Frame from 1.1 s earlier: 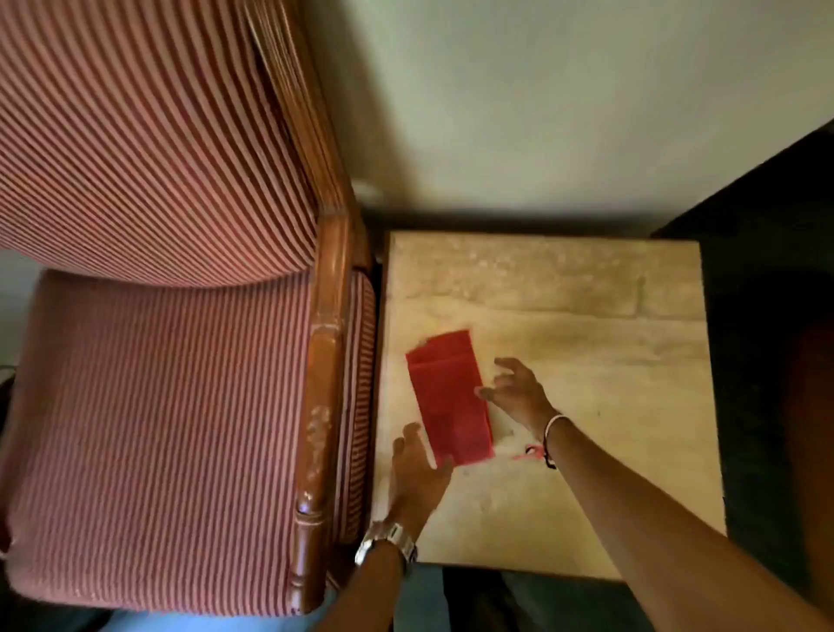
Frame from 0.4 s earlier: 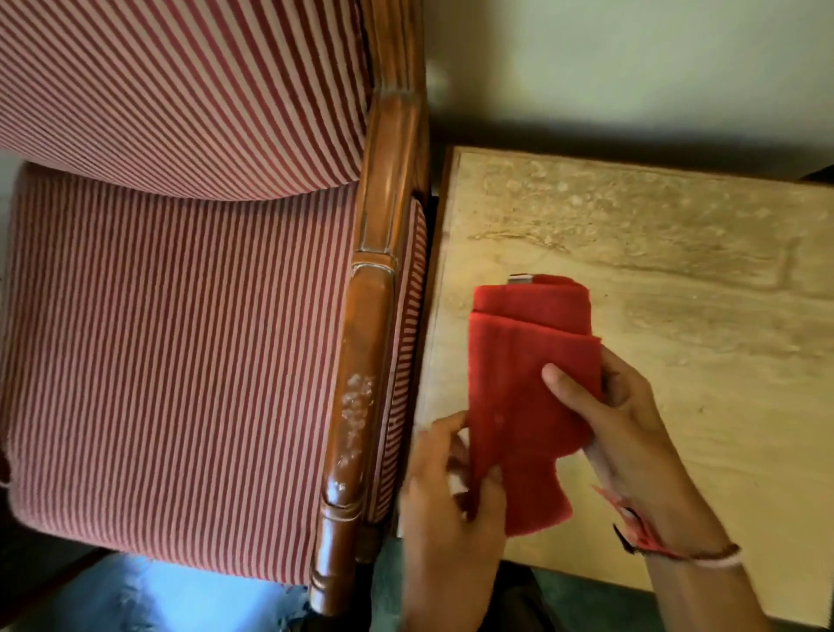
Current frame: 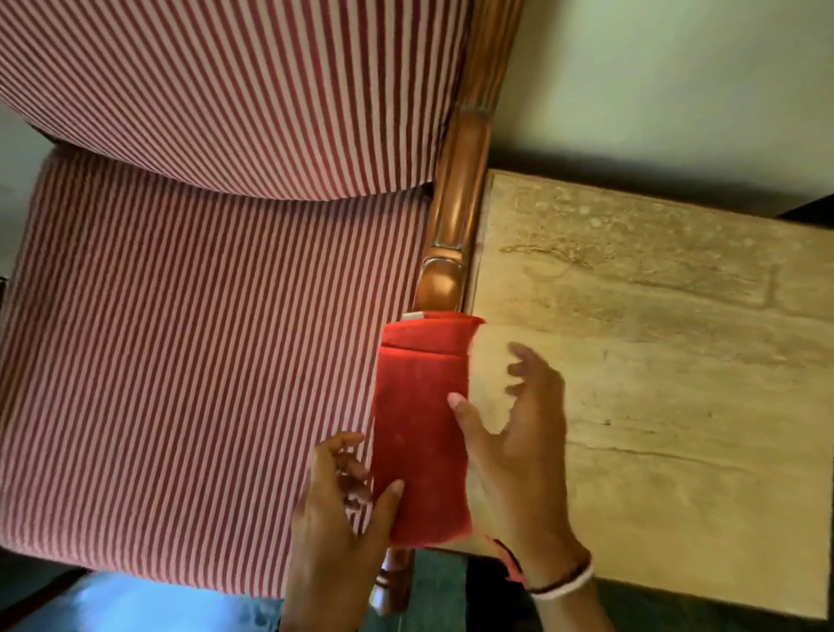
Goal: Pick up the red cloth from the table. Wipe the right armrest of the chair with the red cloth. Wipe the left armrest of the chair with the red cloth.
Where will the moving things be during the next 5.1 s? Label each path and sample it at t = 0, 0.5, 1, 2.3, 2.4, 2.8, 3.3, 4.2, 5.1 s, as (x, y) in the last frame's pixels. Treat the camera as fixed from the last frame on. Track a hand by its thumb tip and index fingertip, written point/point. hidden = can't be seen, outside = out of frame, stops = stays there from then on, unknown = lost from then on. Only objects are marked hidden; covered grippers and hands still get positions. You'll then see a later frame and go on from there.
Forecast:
folded red cloth: (422, 427) (427, 308) (434, 279) (394, 441) (398, 421) (404, 409) (415, 341) (186, 415) outside
left hand: (403, 485)/(372, 453) (348, 374)/(336, 328) (348, 373)/(338, 326) (342, 376)/(333, 329) (342, 376)/(334, 331) (342, 376)/(334, 330) (344, 378)/(334, 330) (184, 387)/(164, 375) outside
right hand: (460, 384)/(501, 348) (399, 286)/(432, 226) (409, 254)/(456, 198) (369, 416)/(414, 364) (374, 391)/(421, 334) (381, 385)/(426, 332) (392, 322)/(443, 268) unknown

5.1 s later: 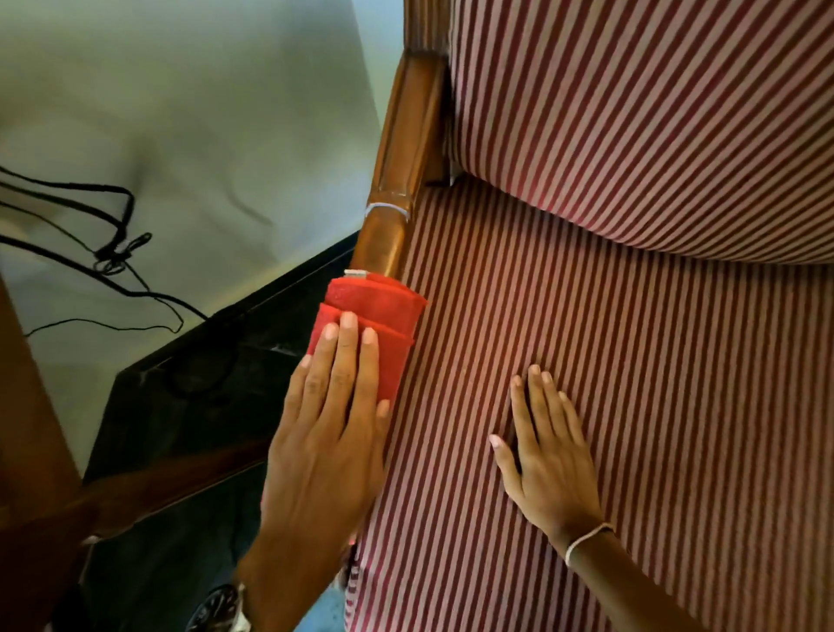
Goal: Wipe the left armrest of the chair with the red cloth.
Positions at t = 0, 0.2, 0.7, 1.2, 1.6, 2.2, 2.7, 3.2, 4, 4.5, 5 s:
folded red cloth: (347, 397) (378, 274) (362, 341) (344, 427) (382, 263) (384, 278) (399, 205) (399, 186) (364, 342) (369, 340) outside
left hand: (383, 403)/(362, 336) (410, 270)/(394, 200) (399, 348)/(378, 292) (386, 444)/(372, 372) (406, 282)/(385, 223) (406, 303)/(390, 234) (421, 227)/(403, 159) (423, 213)/(408, 140) (391, 357)/(381, 287) (349, 389)/(320, 330) (811, 534)/(782, 460)
right hand: (499, 432)/(522, 382) (497, 429)/(521, 381) (496, 429)/(518, 383) (492, 431)/(517, 379) (494, 429)/(518, 378) (496, 430)/(521, 378) (498, 428)/(524, 378) (495, 428)/(522, 379) (459, 398)/(476, 359) (412, 310)/(408, 290) outside

